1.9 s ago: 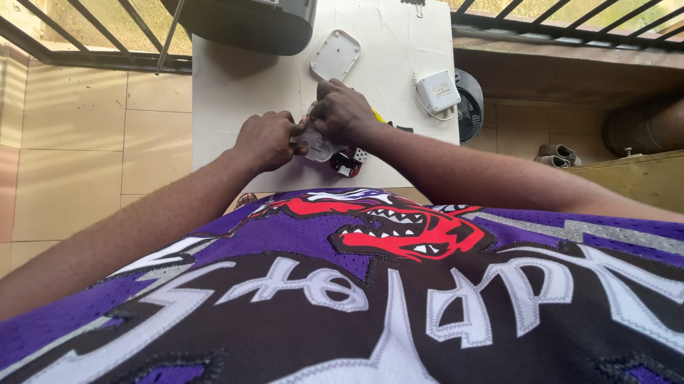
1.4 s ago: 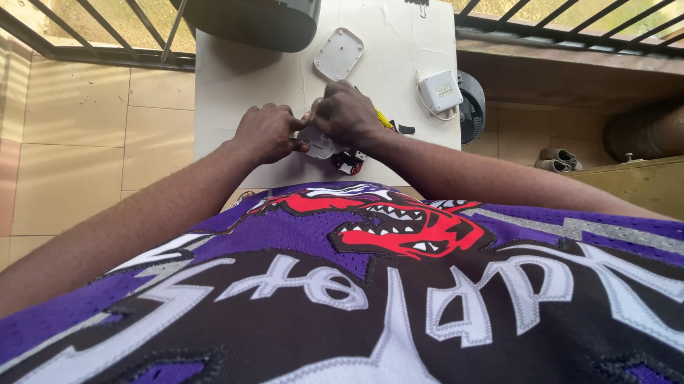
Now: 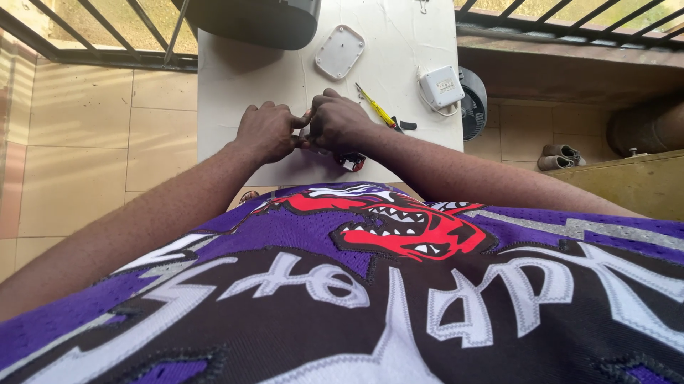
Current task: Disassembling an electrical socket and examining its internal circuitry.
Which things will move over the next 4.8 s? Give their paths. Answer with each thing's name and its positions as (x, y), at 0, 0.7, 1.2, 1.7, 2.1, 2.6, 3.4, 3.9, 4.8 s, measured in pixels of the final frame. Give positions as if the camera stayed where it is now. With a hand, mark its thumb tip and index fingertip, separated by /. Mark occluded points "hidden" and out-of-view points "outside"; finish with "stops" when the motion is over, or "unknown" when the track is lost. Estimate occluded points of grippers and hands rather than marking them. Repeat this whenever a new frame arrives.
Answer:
open white socket housing with wired circuit board: (323, 132) (321, 126) (318, 121) (319, 125) (318, 124) (319, 122) stops
grey-purple cleaning cloth: (323, 142) (323, 136) (321, 135) (323, 136) (324, 134) (340, 128) (332, 145) (348, 134) (327, 151)
right hand: (308, 145)/(318, 140) (312, 136)/(316, 124) (310, 114)/(313, 106) (305, 134)/(316, 123) (309, 123)/(312, 122) (327, 127)/(334, 114) (337, 148)/(337, 148) (334, 91)/(346, 100) (305, 123)/(320, 103)

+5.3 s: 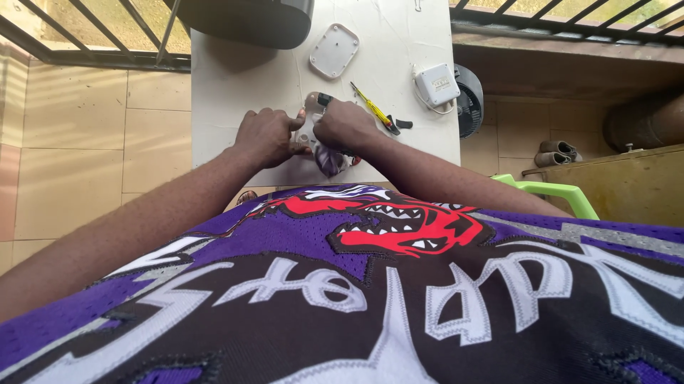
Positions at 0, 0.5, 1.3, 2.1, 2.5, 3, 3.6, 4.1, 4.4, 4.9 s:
grey-purple cleaning cloth: (330, 158) (326, 161) (340, 154) (345, 155) (340, 157) (337, 154) (335, 160) (333, 158) (345, 153) (347, 153)
left hand: (310, 154)/(301, 127) (307, 151)/(304, 133) (307, 150)/(303, 118) (308, 149)/(307, 119) (306, 149)/(306, 121) (306, 147)/(304, 119) (306, 149)/(305, 120) (309, 151)/(305, 123) (307, 151)/(304, 121) (308, 148)/(306, 115)
right hand: (321, 126)/(331, 122) (304, 143)/(317, 139) (305, 110)/(313, 106) (313, 145)/(308, 138) (307, 144)/(308, 135) (311, 119)/(309, 110) (304, 134)/(308, 134) (309, 107)/(312, 109) (329, 138)/(328, 131) (312, 112)/(318, 107)

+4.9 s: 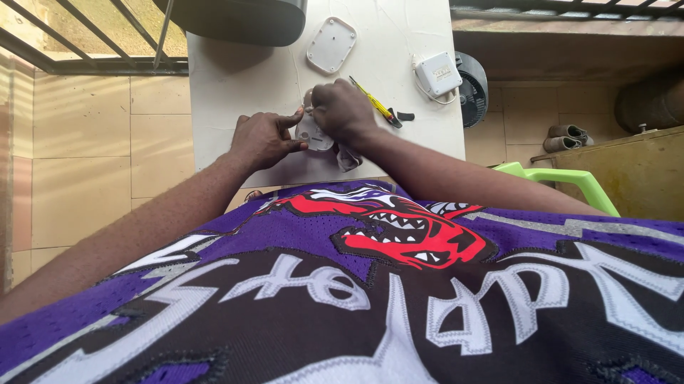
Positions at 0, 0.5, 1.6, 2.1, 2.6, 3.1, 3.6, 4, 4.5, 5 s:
right hand: (310, 112)/(316, 107) (314, 127)/(315, 127) (306, 107)/(313, 108) (316, 129)/(307, 104) (305, 134)/(306, 109) (302, 138)/(309, 115) (304, 140)/(309, 117) (302, 134)/(308, 113) (304, 143)/(303, 114) (312, 125)/(304, 123)

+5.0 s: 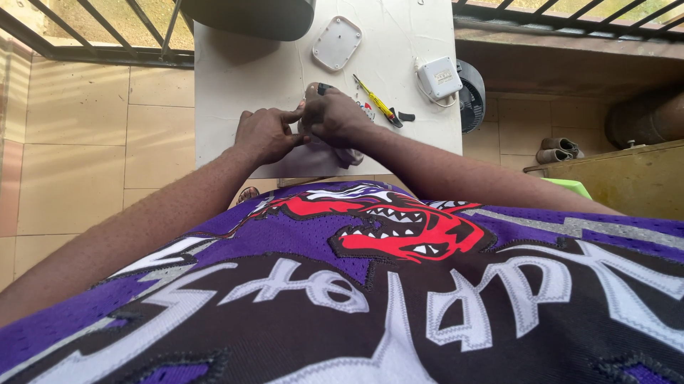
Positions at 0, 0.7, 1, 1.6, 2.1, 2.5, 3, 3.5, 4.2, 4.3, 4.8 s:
open white socket housing with wired circuit board: (317, 114) (325, 113) (328, 111) (337, 117) (341, 120) (334, 119) stops
grey-purple cleaning cloth: (346, 153) (390, 133) (396, 138) (370, 142) (367, 151) (371, 143) (357, 151) (353, 154) (353, 141) (353, 138) (350, 148)
left hand: (309, 142)/(307, 115) (317, 151)/(305, 116) (325, 149)/(308, 114) (325, 143)/(323, 140) (327, 146)/(315, 131) (326, 143)/(311, 130) (330, 155)/(324, 111) (323, 161)/(327, 116) stops
right hand: (317, 122)/(309, 121) (396, 111)/(387, 108) (409, 83)/(395, 91) (365, 114)/(369, 106) (364, 124)/(371, 116) (357, 109)/(360, 102) (340, 120)/(343, 120) (347, 134)/(342, 116) (351, 133)/(353, 126) (345, 125)/(346, 113) (349, 125)/(343, 115)

